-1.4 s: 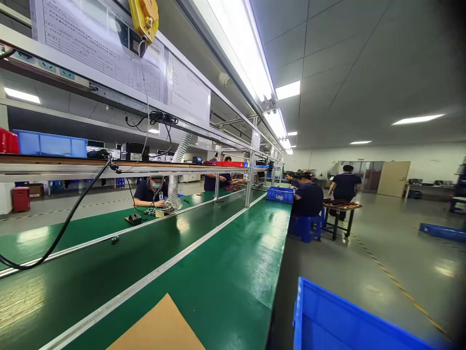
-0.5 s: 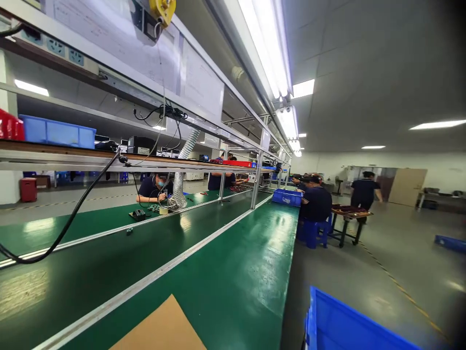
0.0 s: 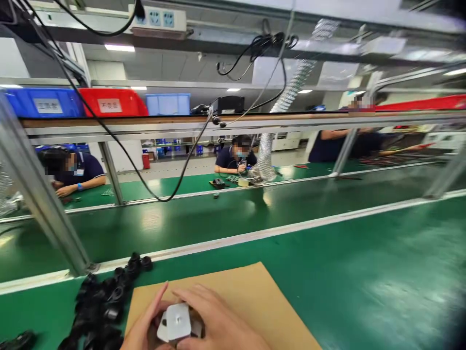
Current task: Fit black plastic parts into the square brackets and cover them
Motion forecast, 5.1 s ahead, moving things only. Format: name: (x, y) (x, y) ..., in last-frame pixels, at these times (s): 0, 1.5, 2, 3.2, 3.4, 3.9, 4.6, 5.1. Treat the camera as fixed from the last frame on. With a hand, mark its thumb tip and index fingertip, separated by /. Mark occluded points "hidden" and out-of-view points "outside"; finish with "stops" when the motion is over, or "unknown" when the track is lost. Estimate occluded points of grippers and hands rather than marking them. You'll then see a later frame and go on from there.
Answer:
square metal cover block: (177, 322) (174, 314) (165, 312) (172, 320) (170, 314) (202, 291) (210, 286) (210, 286)
slotted metal base bracket: (166, 331) (174, 331) (159, 320) (163, 327) (161, 326) (175, 327) stops
left hand: (174, 349)/(166, 285) outside/(165, 280) (174, 336)/(160, 276) (177, 347)/(163, 279) (171, 341)/(162, 281) (162, 333)/(162, 311) (173, 338)/(176, 307) (174, 319)/(175, 304)
right hand: outside/(174, 294) (194, 336)/(166, 302) (171, 335)/(165, 311) (170, 349)/(170, 318) (168, 335)/(169, 315) (204, 299)/(193, 275) (158, 279)/(153, 284) (107, 338)/(100, 327)

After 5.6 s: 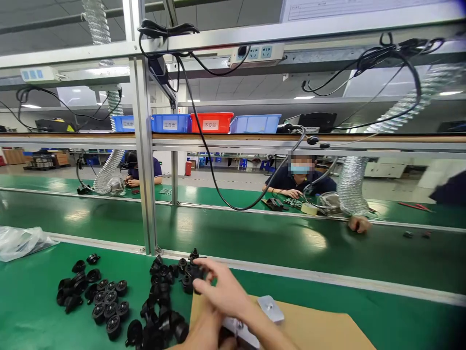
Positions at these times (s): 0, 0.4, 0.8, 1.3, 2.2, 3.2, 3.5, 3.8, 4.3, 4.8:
square metal cover block: (270, 309) (270, 309) (270, 309) (270, 309) (266, 309) (238, 308) (234, 312) stops
slotted metal base bracket: (239, 331) (240, 323) (239, 322) (240, 320) (241, 321) (233, 317) (231, 317) (233, 318) (240, 321) (235, 319)
black plastic part: (198, 274) (252, 295) (247, 302) (245, 307) (243, 308) hidden hidden hidden hidden hidden
left hand: (232, 345)/(236, 302) (234, 329)/(229, 292) (235, 322)/(228, 290) (236, 317)/(230, 289) (236, 319)/(229, 290) (244, 330)/(236, 296) (247, 330)/(238, 296) (245, 332)/(229, 287) (244, 330)/(231, 287) (240, 328)/(229, 286)
right hand: (196, 282)/(193, 263) (251, 297)/(250, 286) (248, 312)/(245, 296) (246, 316)/(246, 304) (273, 321)/(254, 284) (250, 322)/(243, 289) (245, 322)/(235, 293) (240, 335)/(233, 287) (247, 348)/(240, 282) (247, 348)/(240, 277)

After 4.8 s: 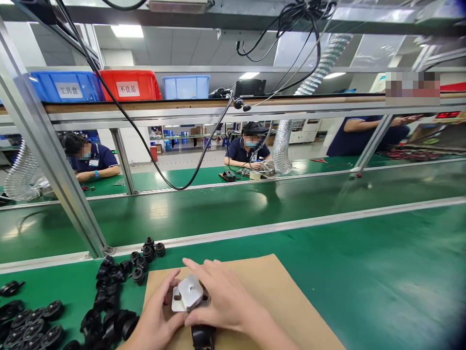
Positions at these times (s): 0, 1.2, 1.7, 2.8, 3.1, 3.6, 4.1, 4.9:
square metal cover block: (190, 291) (193, 293) (190, 287) (187, 288) (186, 291) (189, 286) (184, 297) (181, 295)
slotted metal base bracket: (184, 301) (191, 305) (182, 297) (191, 306) (190, 309) (190, 302) (192, 307) (190, 306)
left hand: (188, 308)/(180, 271) (185, 316)/(175, 263) (186, 303)/(177, 264) (195, 315)/(175, 258) (198, 314)/(176, 256) (194, 311)/(170, 253) (198, 320)/(173, 254) (196, 324)/(168, 258)
right hand: (191, 327)/(186, 260) (205, 320)/(184, 260) (186, 311)/(184, 262) (199, 315)/(178, 275) (193, 314)/(176, 287) (203, 302)/(180, 279) (198, 301)/(192, 302) (188, 295)/(174, 299)

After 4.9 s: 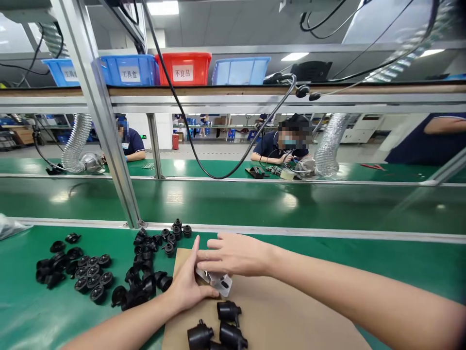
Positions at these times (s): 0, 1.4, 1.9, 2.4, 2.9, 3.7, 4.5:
square metal cover block: (210, 270) (237, 252) (238, 260) (231, 262) hidden hidden hidden
slotted metal base bracket: (216, 281) (210, 274) (212, 283) (209, 280) (210, 279) (211, 270) (211, 271)
black plastic part: hidden (205, 266) (207, 274) (201, 309) (204, 309) (210, 309) (210, 309)
black plastic part: (187, 231) (187, 231) (187, 231) (187, 231) (193, 233) (214, 258) (210, 258)
left hand: (220, 297)/(195, 237) (205, 270)/(198, 240) (204, 279)/(208, 264) (219, 316)/(227, 300) (194, 290)/(208, 258) (207, 272)/(202, 248) (204, 264)/(201, 246)
right hand: (217, 271)/(204, 272) (240, 263)/(232, 240) (236, 269)/(230, 252) (220, 258)/(215, 249) (197, 227)/(195, 230) (213, 246)/(220, 254) (218, 265)/(208, 256)

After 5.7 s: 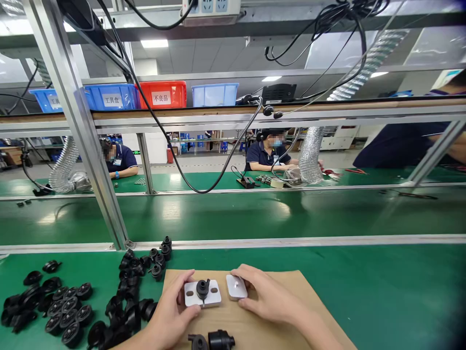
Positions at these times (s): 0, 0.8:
square metal cover block: (236, 287) (203, 286)
slotted metal base bracket: (202, 294) (195, 299)
left hand: (195, 308)/(194, 272) (205, 308)/(196, 273)
right hand: (246, 300)/(232, 279) (207, 304)/(199, 275)

